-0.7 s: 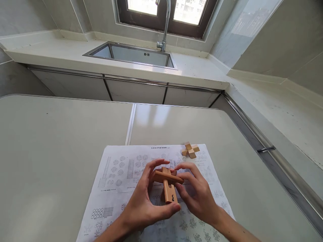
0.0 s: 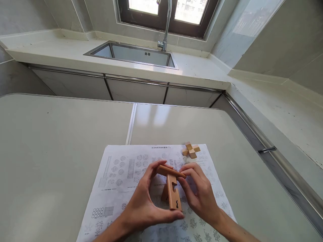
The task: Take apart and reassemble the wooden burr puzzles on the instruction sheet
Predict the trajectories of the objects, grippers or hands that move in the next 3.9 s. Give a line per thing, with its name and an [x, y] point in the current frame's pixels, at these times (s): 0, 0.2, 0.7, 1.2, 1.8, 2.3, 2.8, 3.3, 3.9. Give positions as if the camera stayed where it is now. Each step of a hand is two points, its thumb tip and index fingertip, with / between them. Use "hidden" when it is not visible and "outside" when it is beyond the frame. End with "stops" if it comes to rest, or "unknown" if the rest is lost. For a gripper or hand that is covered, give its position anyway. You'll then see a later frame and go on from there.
notched wooden puzzle slat: [174, 192] [174, 192] [169, 188] [167, 186] [171, 192] [162, 179] [160, 189] [162, 192] [161, 198]
slotted wooden puzzle slat: [171, 172] [172, 170] [175, 173] [175, 175] [181, 162] [184, 177] [181, 189] [180, 191] [175, 192]
left hand: [182, 216]/[166, 163] [182, 219]/[165, 160] [170, 182]/[167, 177] [171, 183]/[170, 177] [172, 190]/[166, 160] [166, 174]/[165, 179] [160, 174]/[157, 181] [160, 177]/[160, 175] [177, 215]/[177, 172]
right hand: [182, 177]/[179, 179] [183, 174]/[181, 177] [187, 180]/[183, 180] [184, 183]/[181, 185] [189, 171]/[187, 175] [192, 164]/[187, 170] [182, 173]/[178, 173] [179, 175]/[176, 174] [182, 173]/[174, 172]

